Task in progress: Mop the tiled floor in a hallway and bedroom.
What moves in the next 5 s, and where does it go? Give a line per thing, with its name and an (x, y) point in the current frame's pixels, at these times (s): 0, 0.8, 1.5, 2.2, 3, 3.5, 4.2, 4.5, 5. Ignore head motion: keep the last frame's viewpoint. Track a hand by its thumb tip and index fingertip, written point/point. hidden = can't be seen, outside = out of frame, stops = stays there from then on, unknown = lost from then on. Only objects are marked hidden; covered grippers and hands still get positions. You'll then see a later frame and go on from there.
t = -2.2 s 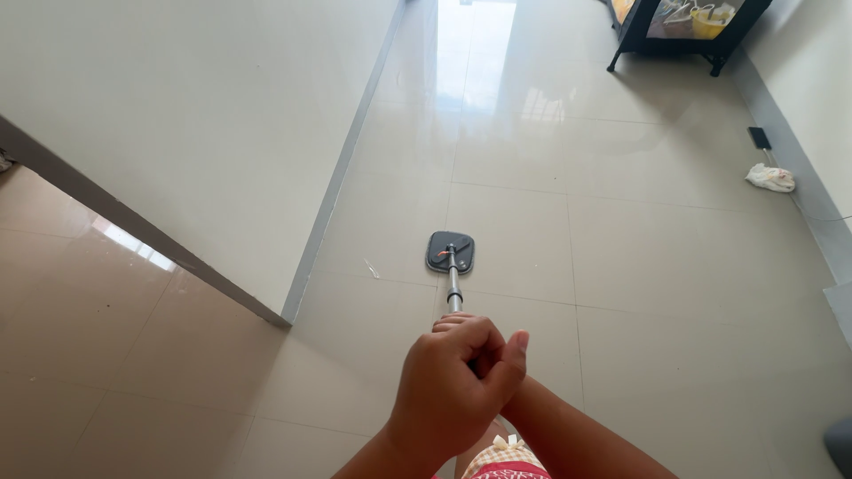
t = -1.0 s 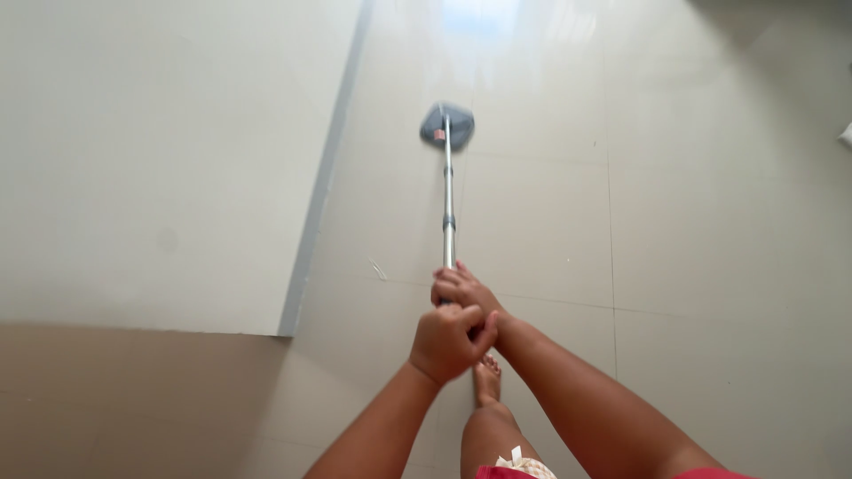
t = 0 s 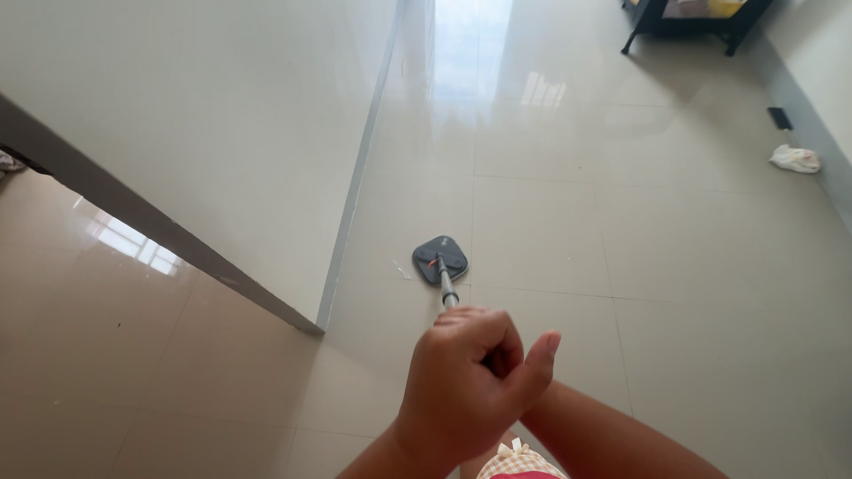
gray spin mop with metal handle: (447, 287) (512, 245) (391, 282) (401, 236) (431, 211) (220, 302) (255, 244) (328, 212) (247, 267)
left hand: (552, 343)/(501, 373) (570, 351)/(551, 370) (425, 307)/(403, 340) (458, 293)/(440, 322) (477, 285)/(465, 300) (218, 356)/(211, 378) (286, 313)/(272, 333) (354, 282)/(345, 296) (246, 346)/(241, 360)
right hand: (454, 369)/(463, 359) (504, 340)/(518, 336) (392, 348)/(394, 349) (396, 322)/(417, 318) (425, 292)/(430, 285) (247, 352)/(261, 346) (250, 316)/(266, 324) (316, 280)/(324, 283) (242, 334)/(245, 335)

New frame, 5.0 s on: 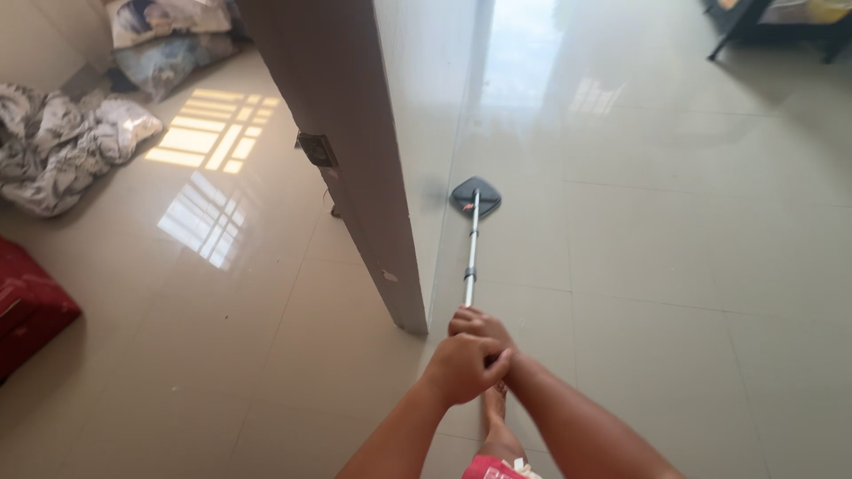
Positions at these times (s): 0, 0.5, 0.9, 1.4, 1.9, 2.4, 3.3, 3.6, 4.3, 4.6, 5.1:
gray spin mop with metal handle: (471, 263) outside (464, 427) (501, 477) (555, 423) outside outside outside outside hidden hidden
left hand: (507, 354)/(492, 367) outside outside outside outside outside outside unknown
right hand: (452, 336)/(458, 337) outside (421, 467)/(431, 462) outside outside/(513, 478) outside outside outside outside unknown

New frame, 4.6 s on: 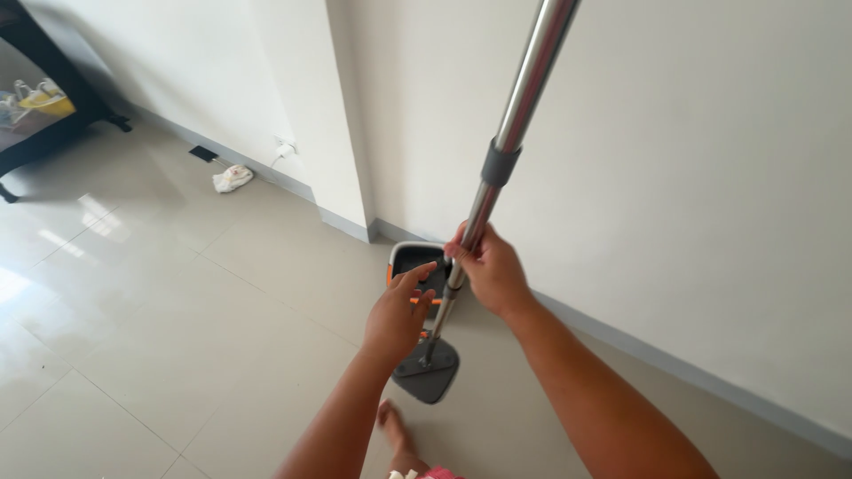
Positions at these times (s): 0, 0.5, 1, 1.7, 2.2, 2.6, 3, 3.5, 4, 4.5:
gray spin mop with metal handle: (485, 202) (465, 193) (463, 189) (459, 204) (464, 139) (450, 236) (446, 234) (440, 157) (496, 230) (446, 154)
left hand: (430, 292)/(433, 267) (428, 301)/(426, 265) (443, 245)/(426, 220) (475, 212)/(461, 217) (505, 65)/(480, 84) (463, 233)/(459, 235) (458, 226)/(449, 228) (462, 126)/(450, 148) (511, 203)/(490, 213) (474, 126)/(450, 164)
right hand: (449, 242)/(454, 240) (418, 232)/(432, 232) (433, 226)/(438, 226) (443, 257)/(436, 249) (428, 156)/(428, 137) (428, 247)/(434, 247) (426, 241)/(430, 232) (420, 193)/(421, 172) (456, 247)/(455, 250) (414, 203)/(412, 199)

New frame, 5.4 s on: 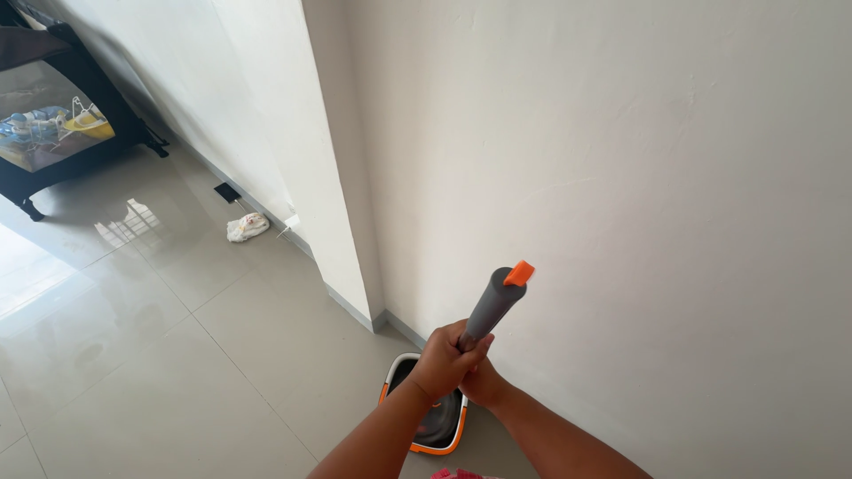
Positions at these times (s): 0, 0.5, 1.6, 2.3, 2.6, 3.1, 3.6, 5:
gray spin mop with metal handle: (467, 342) (456, 325) (460, 206) (462, 346) (460, 340) (463, 329) (489, 254) (456, 322)
left hand: (493, 340)/(474, 353) (482, 322)/(462, 334) (491, 203)/(460, 219) (474, 337)/(465, 340) (476, 339)/(473, 337) (486, 332)/(466, 327) (527, 250)/(479, 263) (465, 321)/(460, 321)
right hand: (447, 360)/(450, 358) (432, 339)/(431, 336) (424, 239)/(425, 235) (433, 341)/(441, 312) (434, 355)/(439, 335) (440, 340)/(441, 339) (442, 296)/(437, 309) (432, 344)/(437, 349)

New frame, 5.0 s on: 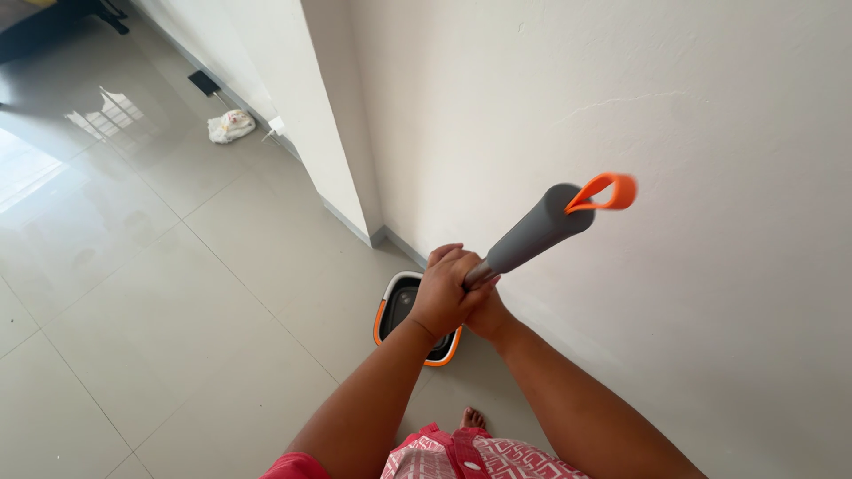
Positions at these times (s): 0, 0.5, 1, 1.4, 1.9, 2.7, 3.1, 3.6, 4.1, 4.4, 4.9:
gray spin mop with metal handle: (477, 275) (514, 166) (518, 236) (486, 308) (474, 288) (589, 190) (561, 196) (482, 256) (487, 271) (483, 307) (619, 218)
left hand: (491, 280)/(484, 279) (557, 177)/(516, 196) (551, 251)/(522, 260) (496, 318)/(495, 304) (487, 292)/(484, 286) (650, 205)/(588, 246) (611, 199)/(563, 238) (491, 249)/(491, 247) (496, 271)/(496, 271) (512, 321)/(492, 314) (688, 227)/(621, 258)
right hand: (446, 292)/(450, 297) (455, 228)/(450, 232) (474, 255)/(463, 258) (455, 317)/(459, 303) (443, 304)/(446, 305) (518, 235)/(519, 239) (503, 224)/(514, 216) (451, 272)/(461, 258) (457, 286)/(463, 268) (450, 309)/(457, 276) (545, 247)/(548, 215)

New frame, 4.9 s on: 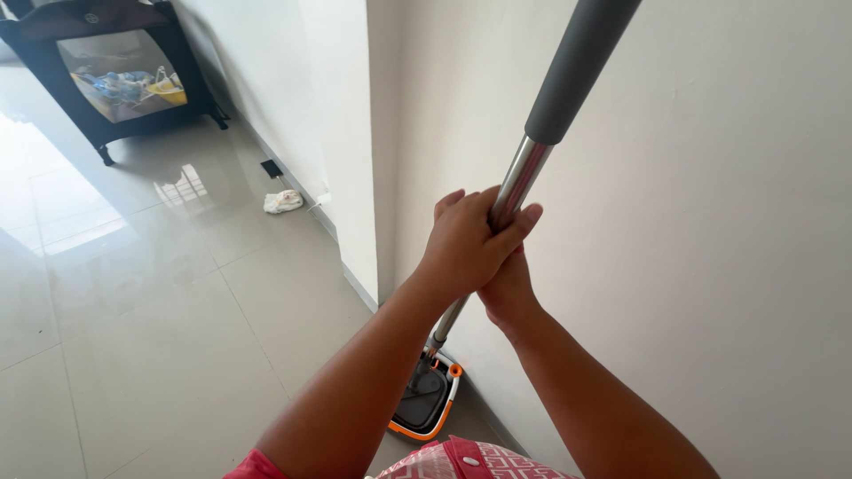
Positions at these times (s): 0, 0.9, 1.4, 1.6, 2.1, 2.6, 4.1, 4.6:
gray spin mop with metal handle: (503, 213) (483, 268) (463, 280) (463, 288) (490, 217) (499, 265) (492, 205) (497, 220)
left hand: (536, 210)/(502, 238) (500, 256)/(494, 256) (479, 274)/(475, 275) (481, 286)/(473, 281) (524, 196)/(495, 219) (508, 265)/(502, 260) (525, 200)/(487, 231) (514, 206)/(496, 223)
right hand: (457, 236)/(464, 218) (462, 268)/(486, 232) (440, 288)/(440, 273) (439, 293)/(439, 276) (452, 241)/(458, 238) (500, 253)/(480, 250) (455, 227)/(462, 213) (462, 247)/(468, 234)

